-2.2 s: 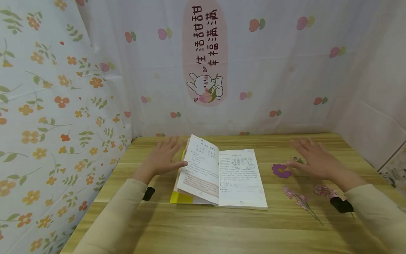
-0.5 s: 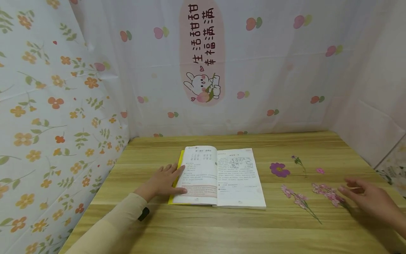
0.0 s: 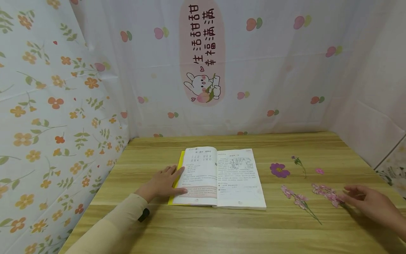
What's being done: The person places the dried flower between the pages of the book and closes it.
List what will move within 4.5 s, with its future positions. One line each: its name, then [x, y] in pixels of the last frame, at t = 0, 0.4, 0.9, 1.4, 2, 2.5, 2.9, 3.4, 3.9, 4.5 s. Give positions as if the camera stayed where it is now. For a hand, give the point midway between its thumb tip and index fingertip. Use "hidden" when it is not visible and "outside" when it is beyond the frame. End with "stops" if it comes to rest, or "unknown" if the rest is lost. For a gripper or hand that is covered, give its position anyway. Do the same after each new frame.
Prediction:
dense pink dried flower sprig: [328, 194] [328, 194] [328, 194] [330, 194] [327, 191] [313, 183] [293, 175] [269, 168] [245, 165] [230, 166]
right hand: [348, 191] [347, 196] [341, 198] [343, 198] [341, 192] [324, 183] [305, 176] [278, 169] [253, 167] [236, 167]

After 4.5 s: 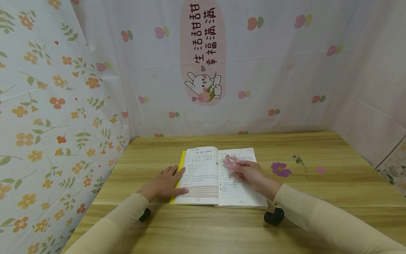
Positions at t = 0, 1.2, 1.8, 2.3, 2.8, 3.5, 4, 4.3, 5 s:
right hand: [237, 166] [232, 171] [249, 157] [248, 152] [246, 153] [247, 153] [250, 141] [255, 141] [247, 153]

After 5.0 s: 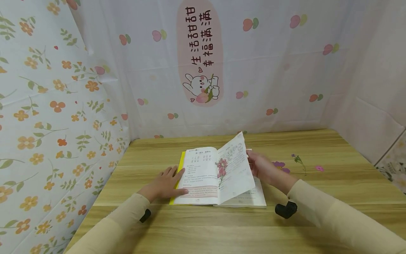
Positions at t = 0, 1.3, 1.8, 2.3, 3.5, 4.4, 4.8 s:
right hand: [245, 152] [209, 184] [207, 197] [206, 198] [212, 195] [286, 157] [315, 155]

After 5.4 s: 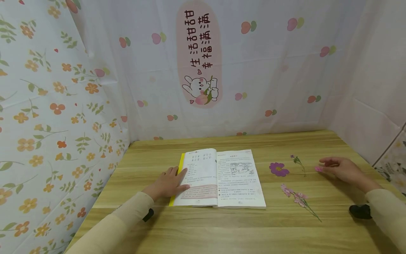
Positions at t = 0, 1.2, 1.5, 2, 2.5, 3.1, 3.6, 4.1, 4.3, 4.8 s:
small pink dried blossom: [318, 169] [319, 169] [319, 169] [318, 169] [317, 167] [292, 158] [267, 161] [242, 165] [235, 168] [224, 175]
right hand: [322, 164] [321, 170] [321, 168] [320, 169] [319, 166] [294, 161] [269, 161] [243, 166] [236, 168] [226, 176]

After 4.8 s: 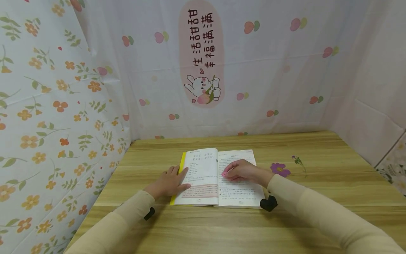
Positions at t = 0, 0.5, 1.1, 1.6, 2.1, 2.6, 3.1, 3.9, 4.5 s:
right hand: [227, 175] [223, 180] [229, 172] [243, 152] [246, 154] [247, 155] [245, 153] [249, 136] [229, 155]

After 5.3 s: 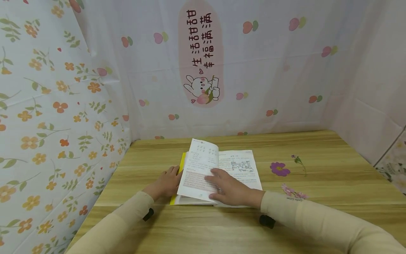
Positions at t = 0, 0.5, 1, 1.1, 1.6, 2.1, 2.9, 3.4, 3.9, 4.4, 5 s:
right hand: [210, 188] [207, 193] [206, 194] [206, 195] [205, 196] [206, 193] [258, 155] [294, 151] [303, 157] [301, 160] [300, 161]

